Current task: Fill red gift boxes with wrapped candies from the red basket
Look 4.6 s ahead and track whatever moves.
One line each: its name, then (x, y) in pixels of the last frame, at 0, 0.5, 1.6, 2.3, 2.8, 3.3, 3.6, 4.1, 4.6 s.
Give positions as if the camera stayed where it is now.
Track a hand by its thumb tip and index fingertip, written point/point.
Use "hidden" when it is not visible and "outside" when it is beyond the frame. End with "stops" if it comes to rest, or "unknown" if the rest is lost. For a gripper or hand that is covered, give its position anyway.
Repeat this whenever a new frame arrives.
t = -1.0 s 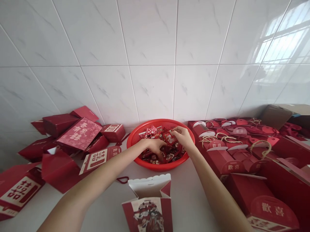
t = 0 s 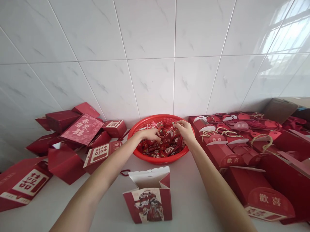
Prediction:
left hand: (160, 142)/(158, 142) (168, 157)/(165, 150) (169, 133)/(169, 128) (169, 129)/(167, 128) (170, 131)/(168, 132) (170, 125)/(168, 129) (169, 124)/(170, 129) (167, 134)/(168, 132) (168, 123)/(167, 123)
right hand: (174, 125)/(174, 125) (174, 125)/(174, 125) (171, 125)/(174, 125) (172, 125)/(174, 125) (171, 124)/(173, 125) (170, 122)/(173, 125) (171, 123)/(173, 125) (170, 123)/(172, 125) (168, 125)/(171, 126)

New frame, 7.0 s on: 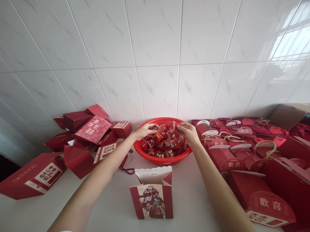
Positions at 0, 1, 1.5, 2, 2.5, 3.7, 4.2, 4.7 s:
red gift box with wedding couple illustration: (153, 195) (153, 195) (153, 195) (153, 195) (153, 195) (153, 195) (153, 195) (163, 192)
bunch of red wrapped candies: (178, 134) (178, 135) (177, 133) (176, 131) (179, 132) (166, 139) (165, 151) (161, 156)
left hand: (160, 133)/(160, 129) (150, 140)/(155, 138) (175, 134)/(175, 123) (177, 130)/(176, 126) (166, 141)/(173, 137) (149, 142)/(147, 144) (151, 163)/(150, 157) (155, 180)/(152, 177)
right hand: (175, 126)/(179, 127) (176, 126)/(179, 126) (176, 125)/(179, 126) (176, 123)/(174, 124) (176, 124)/(178, 124) (167, 133)/(166, 132) (160, 147)/(162, 141) (157, 157)/(157, 147)

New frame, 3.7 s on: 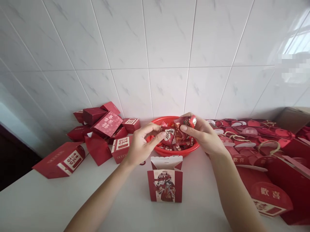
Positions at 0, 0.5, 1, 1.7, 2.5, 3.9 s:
red gift box with wedding couple illustration: (165, 182) (165, 182) (173, 178) (170, 170) (170, 171) (180, 176)
bunch of red wrapped candies: (180, 131) (181, 138) (177, 143) (181, 144) (174, 151) hidden
left hand: (166, 133)/(163, 134) (168, 149)/(166, 145) (169, 165)/(165, 164) (169, 169)/(170, 151) (169, 170)/(172, 149) (174, 154)/(174, 135)
right hand: (183, 125)/(180, 125) (179, 135)/(178, 131) (175, 143)/(173, 136) (178, 144)/(175, 138) (172, 153)/(166, 151) (190, 153)/(190, 145)

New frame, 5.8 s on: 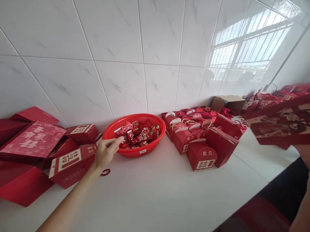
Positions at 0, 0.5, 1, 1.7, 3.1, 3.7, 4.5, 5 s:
red double-happiness gift box with cord handles: (74, 166) (74, 166) (74, 166) (64, 172) (140, 180) (139, 182) (135, 178) (129, 173)
left hand: (124, 137)/(108, 151) (127, 141)/(115, 153) (110, 139)/(107, 145) (78, 153)/(83, 148) (132, 163)/(123, 177) (131, 190)/(133, 167) (124, 171)/(127, 163) (122, 152)/(122, 153)

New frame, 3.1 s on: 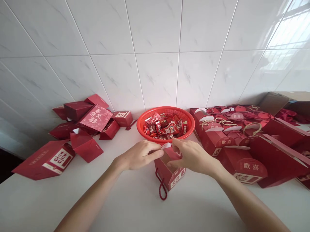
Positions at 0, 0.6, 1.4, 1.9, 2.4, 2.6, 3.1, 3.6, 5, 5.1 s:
red double-happiness gift box with cord handles: (170, 170) (170, 172) (168, 168) (165, 163) stops
left hand: (163, 152)/(154, 161) (160, 176)/(162, 155) (154, 157)/(156, 150) (154, 139)/(153, 140) (163, 142)/(168, 130) (163, 140)/(168, 128) (166, 130)/(166, 126) (171, 121)/(168, 117) (168, 117)/(172, 118) (166, 116)/(173, 114)
right hand: (170, 163)/(178, 153) (184, 150)/(184, 149) (183, 138)/(184, 142) (178, 111)/(180, 119) (176, 112)/(177, 117) (177, 112)/(178, 116) (177, 112)/(178, 116) (176, 115)/(178, 113) (174, 113)/(176, 115) (176, 112)/(176, 114)

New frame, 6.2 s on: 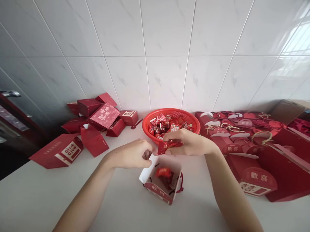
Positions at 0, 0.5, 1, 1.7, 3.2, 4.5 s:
red double-happiness gift box with cord handles: (163, 180) (170, 172) (169, 172) (171, 178) (169, 175) (173, 176)
bunch of red wrapped candies: (168, 150) (172, 167) (173, 172) (173, 172) hidden hidden
left hand: (149, 163)/(150, 165) (156, 156)/(163, 157) (162, 155)/(164, 156) (176, 180)/(184, 162) (170, 170)/(168, 161) (169, 154)/(177, 136)
right hand: (167, 153)/(167, 153) (171, 155)/(166, 156) (179, 147)/(174, 147) (188, 170)/(181, 158) (187, 173)/(190, 175) (171, 149)/(175, 139)

